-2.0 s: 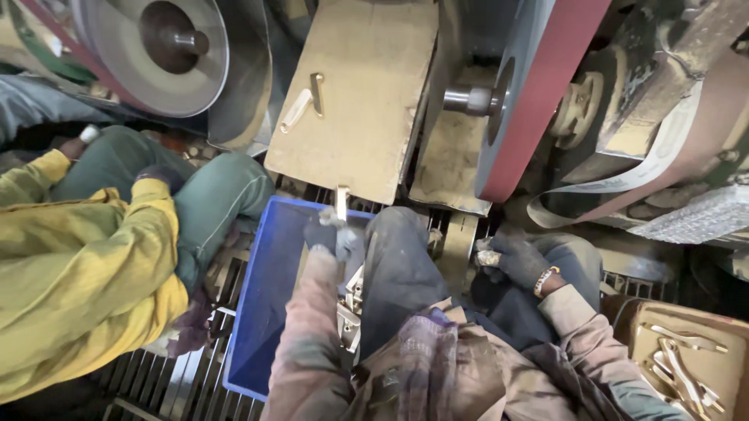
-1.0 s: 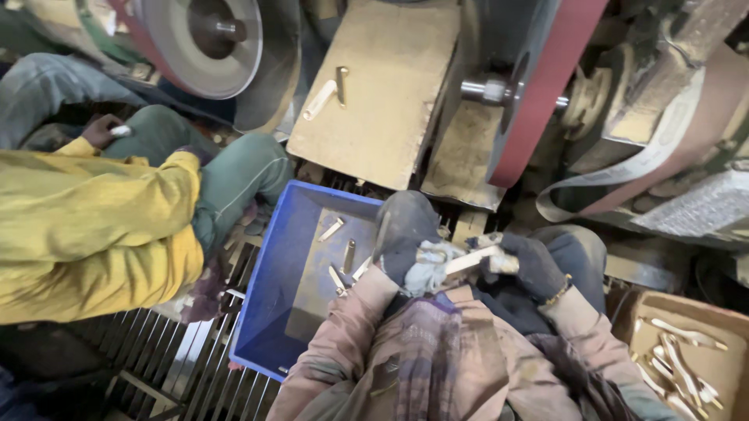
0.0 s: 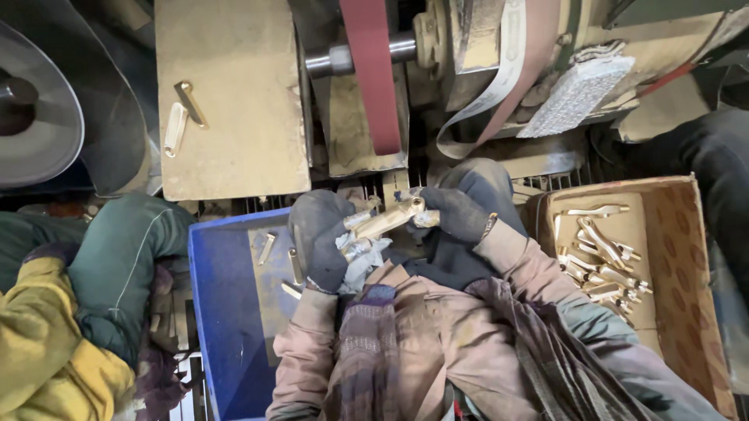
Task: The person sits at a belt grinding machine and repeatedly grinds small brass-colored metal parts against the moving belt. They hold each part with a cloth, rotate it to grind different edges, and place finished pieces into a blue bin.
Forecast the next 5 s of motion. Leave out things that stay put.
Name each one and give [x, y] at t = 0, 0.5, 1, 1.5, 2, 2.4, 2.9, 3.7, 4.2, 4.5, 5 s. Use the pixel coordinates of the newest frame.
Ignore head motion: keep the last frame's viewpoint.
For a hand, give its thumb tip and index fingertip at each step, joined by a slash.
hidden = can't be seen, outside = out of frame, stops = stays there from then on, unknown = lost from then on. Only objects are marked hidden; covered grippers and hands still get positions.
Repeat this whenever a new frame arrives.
brass lever handle: [387, 220] [381, 160] [380, 155] [377, 158] [392, 187] [392, 186] [389, 187] [391, 190] [407, 172] [412, 159] [402, 156]
light blue cloth rag: [364, 261] [360, 196] [362, 190] [362, 189] [368, 224] [370, 223] [368, 220] [372, 221] [381, 201] [392, 186] [388, 184]
left hand: [364, 229]/[359, 217] [352, 172]/[357, 161] [352, 160]/[358, 157] [352, 160]/[357, 156] [363, 204]/[368, 191] [367, 204]/[372, 191] [371, 205]/[376, 193] [377, 206]/[383, 194] [385, 181]/[391, 171] [390, 162]/[397, 161] [380, 161]/[386, 153]
right hand: [417, 216]/[402, 201] [407, 156]/[404, 158] [404, 147]/[401, 150] [401, 152]/[398, 151] [419, 184]/[411, 178] [417, 188]/[408, 166] [416, 190]/[409, 166] [428, 189]/[421, 191] [435, 181]/[440, 174] [434, 164]/[438, 156] [423, 156]/[430, 148]

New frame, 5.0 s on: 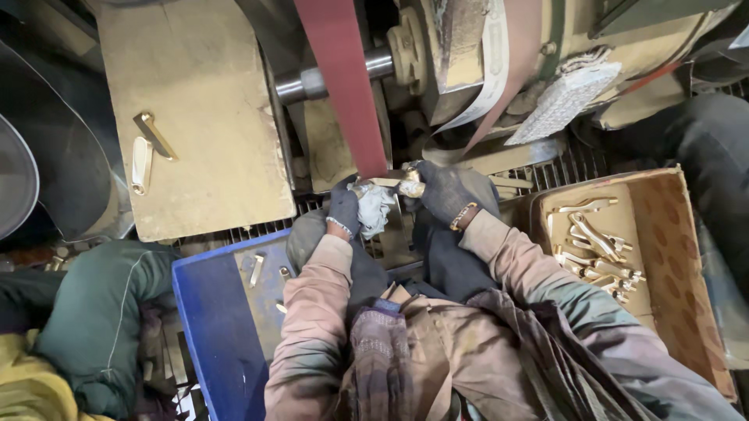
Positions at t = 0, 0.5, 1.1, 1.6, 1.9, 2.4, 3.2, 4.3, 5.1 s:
brass lever handle: [385, 182] [375, 182] [383, 183] [396, 177] [393, 181] [401, 177] [387, 181] [402, 218] [398, 215]
light blue cloth rag: [373, 209] [367, 208] [374, 210] [384, 204] [378, 208] [384, 204] [373, 210] [371, 250] [368, 249]
left hand: [363, 187]/[368, 177] [353, 187]/[358, 175] [358, 187]/[362, 176] [362, 185]/[366, 174] [363, 187]/[365, 177] [365, 184]/[366, 171] [360, 186]/[364, 178] [361, 231]/[368, 217] [355, 229]/[362, 214]
right hand: [407, 184]/[414, 174] [393, 178]/[400, 170] [402, 180]/[404, 179] [421, 178]/[419, 180] [409, 177]/[407, 182] [418, 171]/[413, 175] [405, 168]/[398, 173] [432, 232]/[426, 210] [427, 226]/[417, 199]

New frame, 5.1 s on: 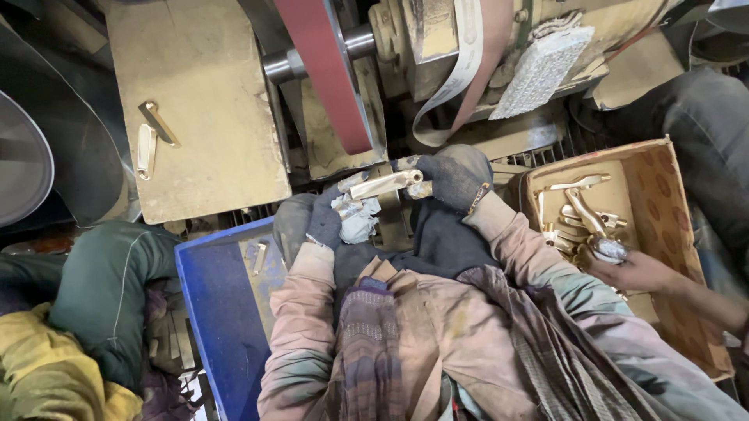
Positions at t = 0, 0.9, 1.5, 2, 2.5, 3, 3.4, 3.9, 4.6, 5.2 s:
brass lever handle: [385, 184] [357, 168] [355, 170] [371, 185] [372, 184] [370, 183] [377, 195] [370, 189] [374, 193] [337, 208]
light blue cloth rag: [357, 220] [349, 205] [349, 202] [358, 203] [361, 198] [360, 199] [362, 215] [359, 218] [362, 224] [336, 244]
left hand: [344, 200]/[351, 185] [337, 182]/[341, 168] [336, 180]/[339, 172] [358, 182]/[360, 170] [359, 173]/[360, 168] [358, 176]/[359, 168] [367, 203]/[362, 184] [360, 204]/[357, 182] [343, 196]/[349, 180] [307, 225]/[317, 208]
right hand: [411, 192]/[402, 166] [386, 153]/[380, 153] [382, 177]/[384, 170] [377, 214]/[371, 192] [384, 202]/[379, 192] [380, 206]/[374, 193] [379, 201]/[375, 191] [383, 198]/[387, 188] [389, 197]/[385, 171] [390, 192]/[390, 169]

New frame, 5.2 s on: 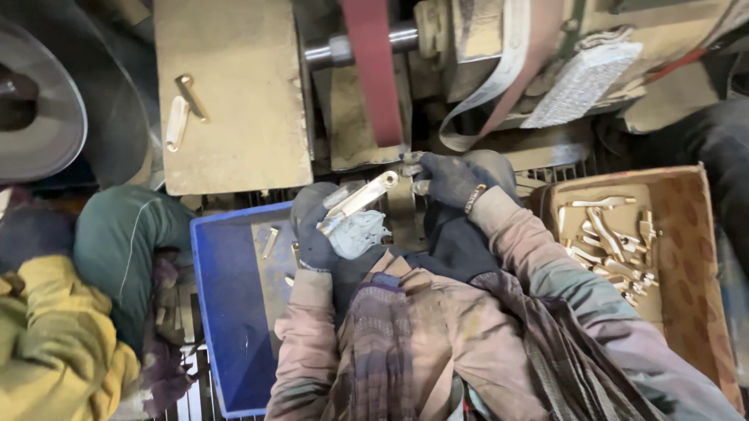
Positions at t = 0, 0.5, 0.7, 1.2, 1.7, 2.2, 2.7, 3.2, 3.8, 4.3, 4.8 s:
brass lever handle: [362, 196] [260, 242] [283, 275] hidden hidden hidden hidden hidden hidden hidden hidden
brass lever handle: [177, 123] [177, 123] [177, 123] [177, 123] [177, 123] [177, 123] [177, 123] [177, 123] [171, 108] [197, 124] [222, 140]
brass lever handle: [192, 98] [192, 98] [192, 98] [192, 98] [192, 98] [192, 98] [192, 98] [192, 98] [192, 98] [195, 93] [266, 131]
light blue cloth rag: [357, 233] [285, 271] [304, 306] [324, 323] [324, 312] [298, 255] [298, 258] [243, 194] [132, 121] hidden hidden
left hand: [330, 210]/[342, 195] [249, 274]/[251, 261] [278, 291]/[280, 284] [314, 293]/[313, 290] [311, 288]/[310, 285] [288, 248]/[283, 230] [304, 256]/[294, 242] [246, 189]/[236, 171] [169, 113]/[157, 114] [187, 107]/[173, 97] [260, 147]/[247, 139]
right hand: [417, 186]/[420, 163] [410, 194]/[403, 172] [405, 197]/[397, 176] [400, 197]/[392, 177] [398, 194]/[393, 173] [436, 158]/[437, 137] [448, 144]/[456, 127] [445, 137]/[452, 116] [435, 129]/[446, 117] [426, 126]/[436, 113] [436, 138]/[443, 120]

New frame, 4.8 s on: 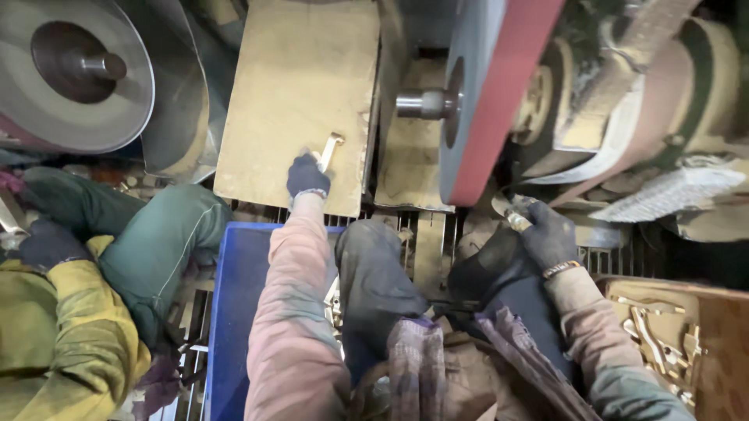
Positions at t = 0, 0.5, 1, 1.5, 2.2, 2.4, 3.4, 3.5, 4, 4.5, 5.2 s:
brass lever handle: [285, 151] [314, 180] [310, 196] [347, 289] outside outside [523, 234] [519, 228] [512, 211] [550, 255] [724, 390]
light blue cloth rag: hidden hidden [302, 225] [319, 311] [430, 342] [455, 341] [424, 243] [424, 241] [428, 238] [433, 256] [466, 327]
left hand: [324, 171]/[313, 161] [302, 201]/[293, 193] [295, 204]/[291, 200] [321, 285]/[324, 275] [441, 298]/[443, 283] [466, 307]/[473, 286] [425, 211]/[429, 205] [423, 209]/[428, 202] [427, 207]/[431, 202] [435, 230]/[438, 216] [464, 301]/[472, 281]
right hand: [512, 215]/[521, 198] [511, 216]/[523, 204] [513, 217]/[523, 202] [503, 237]/[511, 217] [508, 290]/[492, 281] [505, 284]/[490, 275] [488, 217]/[483, 207] [488, 216]/[482, 208] [482, 208]/[476, 208] [495, 226]/[489, 217] [508, 295]/[500, 263]

